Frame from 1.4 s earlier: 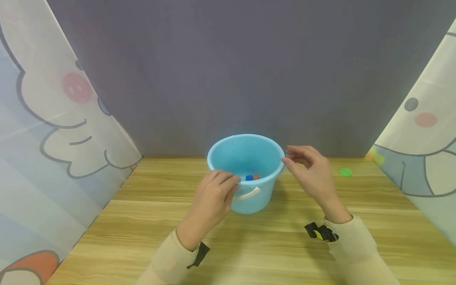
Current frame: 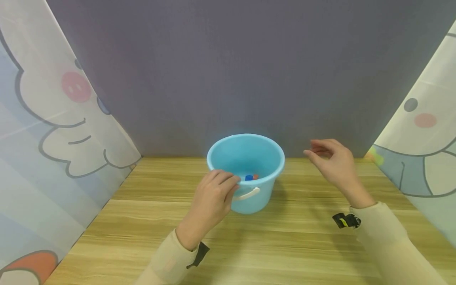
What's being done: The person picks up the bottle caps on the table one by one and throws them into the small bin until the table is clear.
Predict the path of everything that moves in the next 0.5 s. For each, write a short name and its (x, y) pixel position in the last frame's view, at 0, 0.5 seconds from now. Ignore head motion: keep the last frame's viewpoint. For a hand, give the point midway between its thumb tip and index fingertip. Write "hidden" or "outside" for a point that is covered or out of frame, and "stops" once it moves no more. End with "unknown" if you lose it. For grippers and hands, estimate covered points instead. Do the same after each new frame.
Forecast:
right hand: (312, 147) (322, 145)

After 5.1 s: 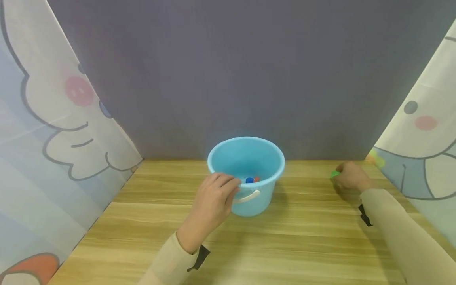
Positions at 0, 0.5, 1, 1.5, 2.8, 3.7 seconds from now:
green bottle cap: (335, 174) (332, 174) (325, 172) (319, 171) (304, 165) hidden
right hand: (342, 176) (336, 176) (328, 174) (323, 171) (308, 165) unknown

